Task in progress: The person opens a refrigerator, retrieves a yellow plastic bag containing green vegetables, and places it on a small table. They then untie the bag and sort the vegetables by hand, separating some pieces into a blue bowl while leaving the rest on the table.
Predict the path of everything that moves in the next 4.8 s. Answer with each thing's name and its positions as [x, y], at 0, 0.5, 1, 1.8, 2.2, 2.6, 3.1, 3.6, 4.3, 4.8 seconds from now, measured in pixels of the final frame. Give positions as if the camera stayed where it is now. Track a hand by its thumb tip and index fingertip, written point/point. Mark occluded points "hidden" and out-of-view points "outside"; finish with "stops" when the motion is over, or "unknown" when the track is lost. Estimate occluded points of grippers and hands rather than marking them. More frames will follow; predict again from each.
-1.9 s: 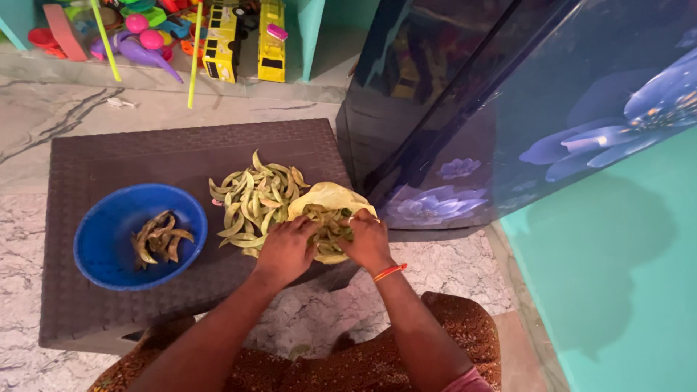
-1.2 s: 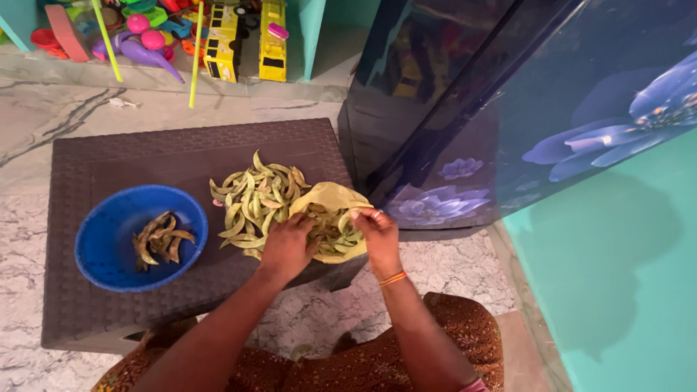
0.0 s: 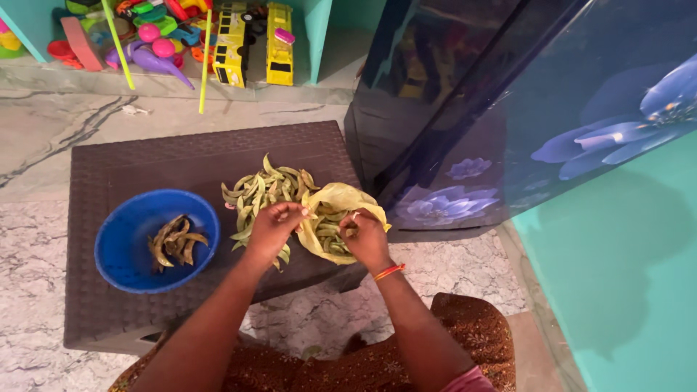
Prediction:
small handful of green bean pods: hidden hidden [346, 223] [349, 217] [303, 200] hidden hidden hidden hidden hidden
left hand: [305, 213]/[307, 213] [269, 196]/[261, 196] [321, 226]/[317, 212] [336, 217]/[332, 212] [239, 177]/[247, 175] [274, 201]/[274, 182] [324, 235]/[322, 221] [311, 227]/[312, 188] stops
right hand: [341, 228]/[343, 225] [348, 214]/[352, 210] [361, 208]/[358, 206] [359, 203]/[349, 200] [309, 181]/[297, 185] [325, 163]/[304, 169] [373, 218]/[380, 210] [343, 225]/[336, 220] [343, 222]/[330, 213] [341, 204]/[339, 197]

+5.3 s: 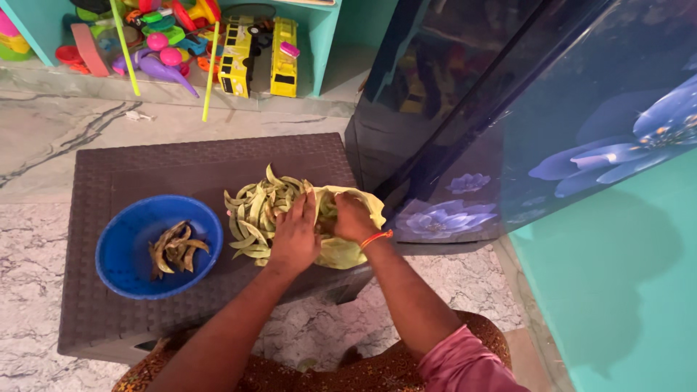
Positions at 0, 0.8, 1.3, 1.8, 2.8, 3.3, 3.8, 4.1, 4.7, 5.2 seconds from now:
yellow plastic bag: [344, 226] [341, 229] [347, 230] [346, 234] [353, 230] stops
large handful of green bean pods: hidden [329, 224] [334, 215] [358, 200] [289, 189] [285, 196] hidden hidden hidden hidden
left hand: [315, 236]/[309, 191] [313, 232]/[308, 188] [313, 234]/[308, 187] [319, 236]/[316, 194] [267, 197]/[265, 188] [259, 210]/[262, 199] [257, 208]/[259, 199] [255, 210]/[251, 200] [294, 233]/[298, 225] [274, 215]/[275, 200]
right hand: [322, 226]/[337, 205] [324, 237]/[336, 216] [335, 229]/[337, 211] [353, 195]/[351, 186] [284, 176]/[288, 173] [300, 176]/[297, 177] [313, 188]/[313, 185] [299, 248]/[303, 237] [304, 248]/[306, 243] [303, 249]/[305, 243]

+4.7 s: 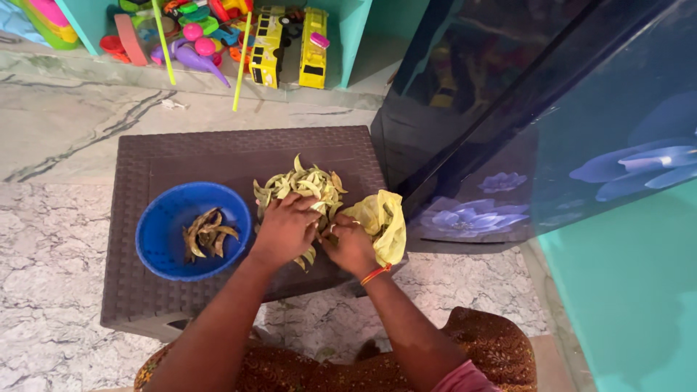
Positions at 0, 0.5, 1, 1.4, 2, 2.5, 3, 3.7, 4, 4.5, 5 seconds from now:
browned bean pod: hidden hidden [291, 198] [218, 200] [201, 220] stops
left hand: [313, 226]/[317, 218] [294, 207]/[295, 193] [301, 210]/[297, 199] [213, 205]/[194, 209] [291, 220]/[295, 197] [286, 220]/[289, 208] [279, 215]/[289, 202] [283, 215]/[288, 204] [286, 207]/[285, 201] [281, 192]/[274, 190] [357, 246]/[356, 235]
right hand: [322, 242]/[324, 236] [321, 242]/[323, 236] [319, 242]/[323, 237] [321, 240]/[324, 237] [318, 197]/[322, 196] [324, 199]/[329, 195] [332, 211]/[326, 203] [316, 223]/[313, 212] [321, 219]/[321, 211] [341, 213]/[340, 205] [394, 232]/[396, 217]

